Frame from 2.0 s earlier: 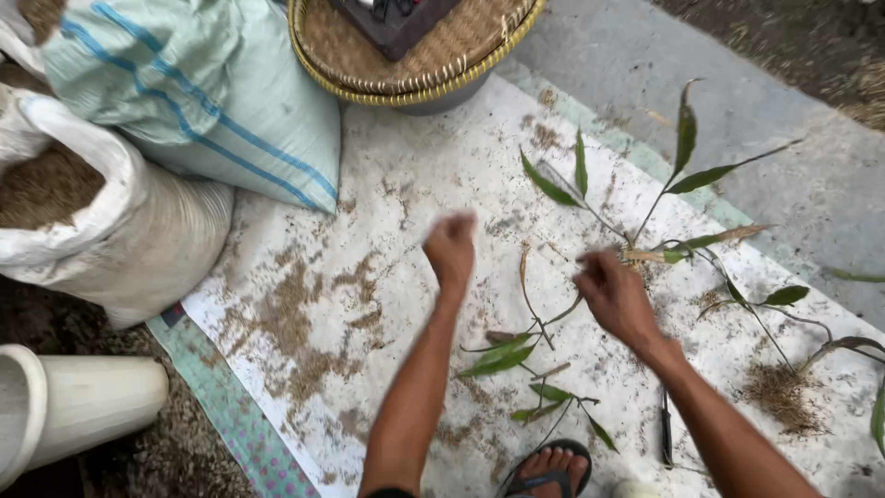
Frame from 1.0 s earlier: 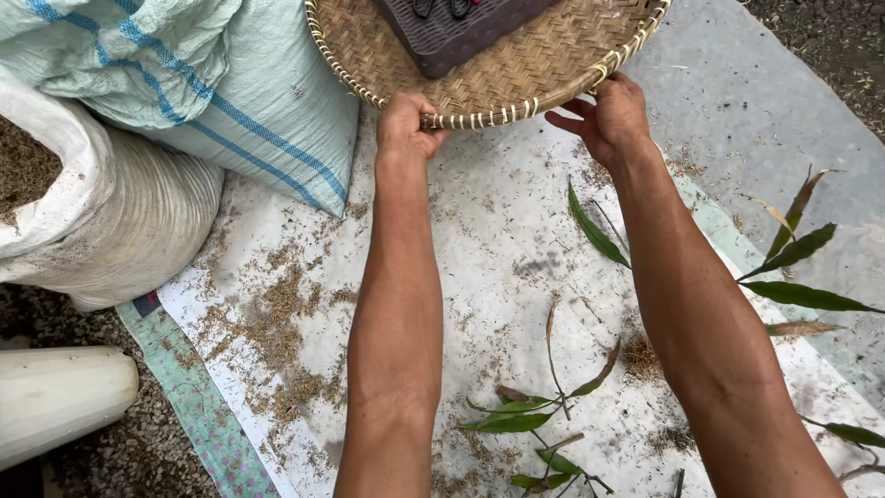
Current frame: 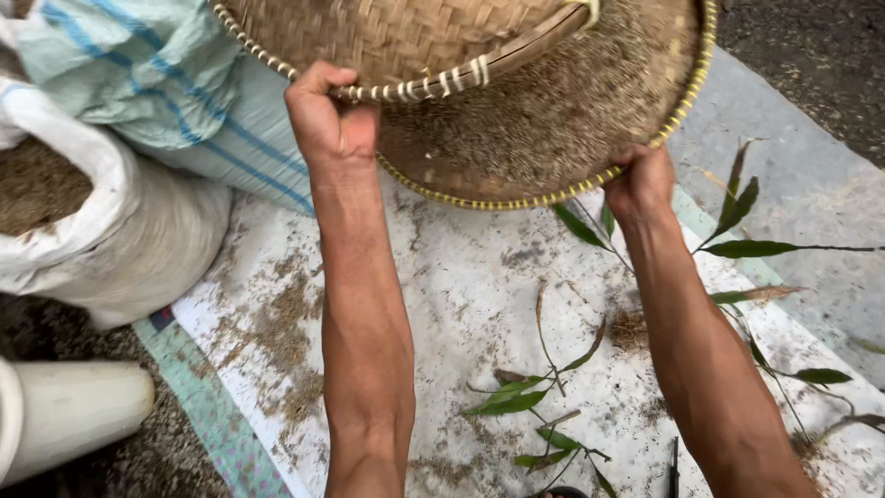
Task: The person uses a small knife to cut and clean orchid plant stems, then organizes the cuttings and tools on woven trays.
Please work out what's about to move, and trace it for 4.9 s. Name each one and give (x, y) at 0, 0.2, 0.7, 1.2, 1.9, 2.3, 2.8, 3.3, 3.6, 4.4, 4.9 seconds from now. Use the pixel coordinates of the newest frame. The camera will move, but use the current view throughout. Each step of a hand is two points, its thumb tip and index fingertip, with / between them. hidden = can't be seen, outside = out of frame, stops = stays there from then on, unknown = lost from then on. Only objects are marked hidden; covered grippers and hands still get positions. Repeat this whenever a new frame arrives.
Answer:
woven tray with white-bound rim: (401, 25) (392, 29) (314, 23) (190, 92) (4, 202) (211, 154) (394, 229) (403, 313) (343, 330) (351, 305) (357, 301)
yellow-rimmed woven tray of husks: (539, 83) (556, 106) (629, 215) (654, 188) (516, 178) (569, 20) (475, 38) stops
dark plastic basket of tools: (373, 14) (333, 10) outside (31, 67) outside (43, 92) (332, 184) (344, 310) (328, 339) (446, 121) (503, 38)
left hand: (351, 85)/(326, 98) (324, 71)/(301, 82) (212, 175)/(177, 200) (136, 266)/(108, 284) outside (138, 380)/(106, 311) (372, 394)/(344, 361) (387, 476)/(361, 440) (355, 486)/(326, 455) (371, 418)/(353, 404) (371, 422)/(360, 425)
right hand: (620, 166)/(642, 134) (646, 227)/(675, 213) (742, 361)/(777, 349) (760, 340)/(795, 314) (647, 276)/(677, 261) (553, 108)/(558, 93) (542, 224)/(567, 160) (448, 293)/(446, 297) (437, 313)/(444, 325) (544, 159)/(535, 166) (564, 38)/(572, 36)

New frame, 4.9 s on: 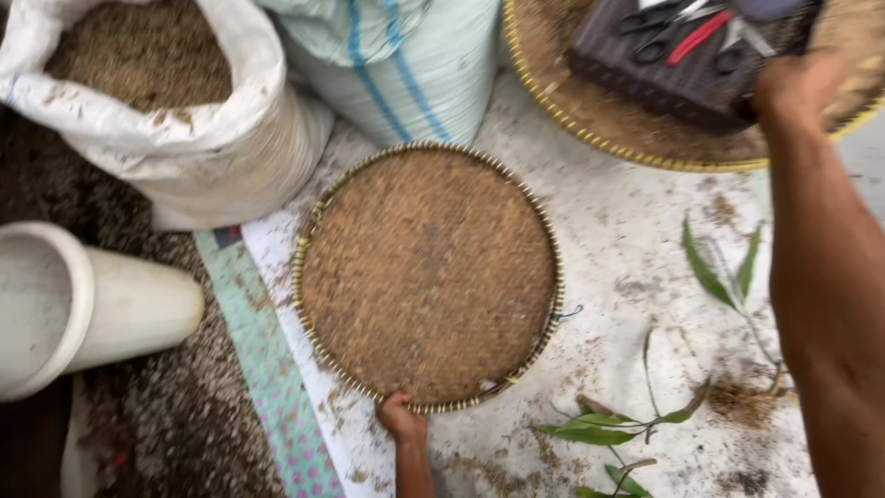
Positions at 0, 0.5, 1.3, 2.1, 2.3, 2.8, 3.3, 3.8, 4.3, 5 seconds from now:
woven tray with white-bound rim: (429, 277) (438, 275) (453, 321) (467, 345) stops
dark plastic basket of tools: (698, 41) (687, 104) hidden hidden hidden hidden hidden hidden hidden hidden
leafy cutting with long dry leaf: (619, 422) (619, 422) (627, 436) (548, 422) (552, 462) (483, 422) (474, 402) (491, 409) stops
small single-leaf cutting: (625, 479) (625, 479) (625, 479) (625, 479) (625, 479) (625, 479) (564, 361) (550, 351) stops
small branched leafy cutting: outside outside outside outside outside outside outside outside outside (534, 309)
left hand: (411, 402)/(398, 403) (406, 402)/(401, 404) (408, 425)/(407, 413) (439, 457)/(437, 450) (480, 485)/(476, 437) (441, 441)/(431, 414) (437, 426)/(442, 412) (431, 435)/(430, 424) outside (549, 377)/(536, 393)
right hand: (784, 65)/(791, 66) (806, 100)/(792, 109) (633, 433)/(640, 422) (521, 417)/(513, 408) (513, 475)/(506, 457) (634, 478)/(632, 455) (568, 432)/(564, 416) (622, 433)/(624, 418) outside outside

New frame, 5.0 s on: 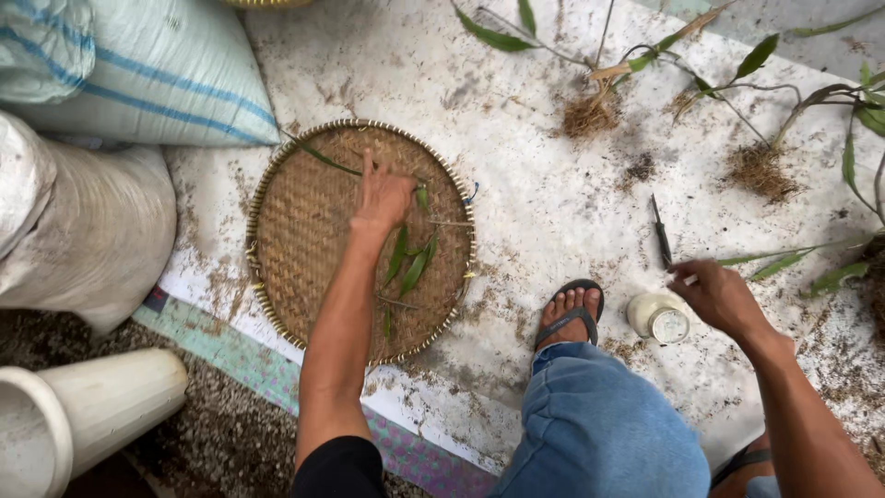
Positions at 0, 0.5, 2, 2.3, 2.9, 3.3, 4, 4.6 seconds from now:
small branched leafy cutting: (332, 160) (377, 198) (420, 196) (420, 196) (420, 196) hidden hidden hidden
small black-handled knife: (661, 234) (661, 234) (843, 171) outside hidden hidden outside outside
orchid plant with root ball: (597, 80) (597, 80) (667, 24) outside outside outside outside outside
left hand: (411, 208)/(406, 225) (449, 206)/(446, 194) (694, 51)/(681, 39) outside outside outside outside outside
right hand: (675, 289)/(673, 282) (649, 365)/(660, 302) (819, 183)/(824, 184) outside outside outside outside outside

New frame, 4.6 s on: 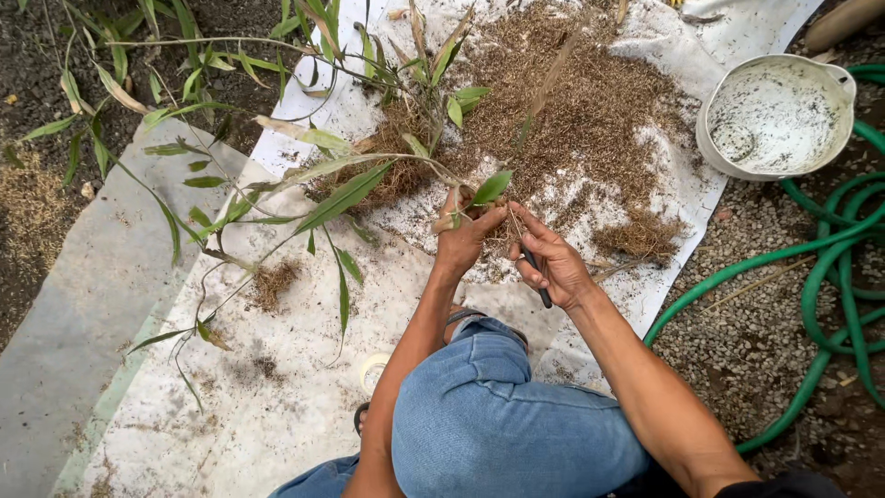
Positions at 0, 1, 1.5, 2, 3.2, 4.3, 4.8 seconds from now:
small black-handled knife: (535, 274) (548, 283) (656, 222) (620, 230) (561, 195) (530, 231) (523, 173)
orchid plant with root ball: (467, 201) (500, 205) (517, 196) (493, 198) (453, 218) (478, 217) (456, 195)
left hand: (516, 217)/(493, 205) (525, 240)/(511, 227) (539, 251)/(523, 234) (497, 243)/(486, 197) (456, 258)/(450, 211) (460, 207)/(459, 194) (444, 190)/(485, 204)
right hand: (528, 244)/(515, 214) (539, 252)/(536, 232) (667, 191)/(670, 171) (589, 230)/(599, 230) (525, 189)/(522, 189) (503, 233)/(498, 230) (481, 200)/(471, 190)

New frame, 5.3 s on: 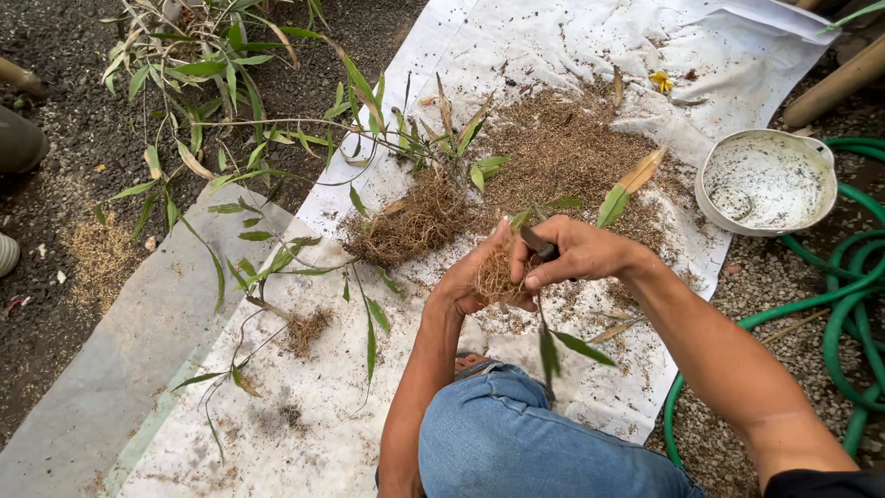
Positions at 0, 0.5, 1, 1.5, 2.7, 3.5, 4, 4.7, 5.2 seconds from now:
small black-handled knife: (538, 246) (601, 242) (540, 288) (541, 302) (564, 339) (382, 337) (362, 341) (287, 347) (227, 353)
orchid plant with root ball: (506, 274) (484, 221) (479, 229) (496, 245) (431, 251) (326, 328) (303, 342) (229, 444) (260, 429)
left hand: (495, 222)/(522, 280) (485, 255)/(480, 211) (483, 267)/(470, 226) (522, 279)/(487, 241) (454, 304)/(424, 258) (358, 360)/(319, 341) (318, 348)/(301, 338) (225, 437)/(233, 405) (261, 420)/(274, 382)
right hand: (530, 290)/(523, 288) (581, 237)/(581, 219) (535, 279)/(524, 240) (533, 290)/(525, 266) (538, 300)/(536, 311) (348, 309)/(341, 299) (324, 335)/(314, 318) (315, 329)/(320, 320) (202, 400)/(210, 386)

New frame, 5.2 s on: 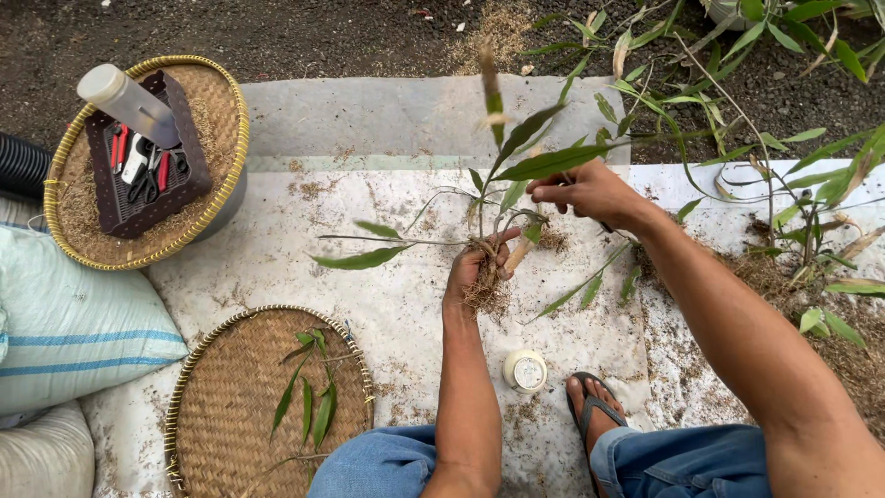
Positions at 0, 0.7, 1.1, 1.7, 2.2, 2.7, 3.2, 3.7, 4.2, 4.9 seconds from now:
small black-handled knife: (581, 194) (585, 199) (587, 195) (632, 187) (638, 193) (640, 194) (647, 200) (649, 200) (650, 200) (639, 201)
orchid plant with root ball: (484, 249) (503, 228) (501, 227) stops
left hand: (497, 247)/(521, 236) (504, 231)/(512, 215) (505, 230)/(504, 208) (488, 230)/(492, 214) (488, 228)/(490, 211) (491, 227)/(493, 211) (500, 228)/(500, 213) (502, 229)/(502, 214) (500, 227)/(499, 212) (504, 233)/(495, 210)
right hand: (535, 199)/(535, 195) (544, 209)/(542, 204) (546, 200)/(548, 205) (614, 206)/(618, 210) (627, 215)/(626, 215) (630, 218)/(630, 218) (635, 223)/(636, 222) (640, 224)/(641, 222) (643, 225)/(641, 224) (632, 223)/(635, 220)

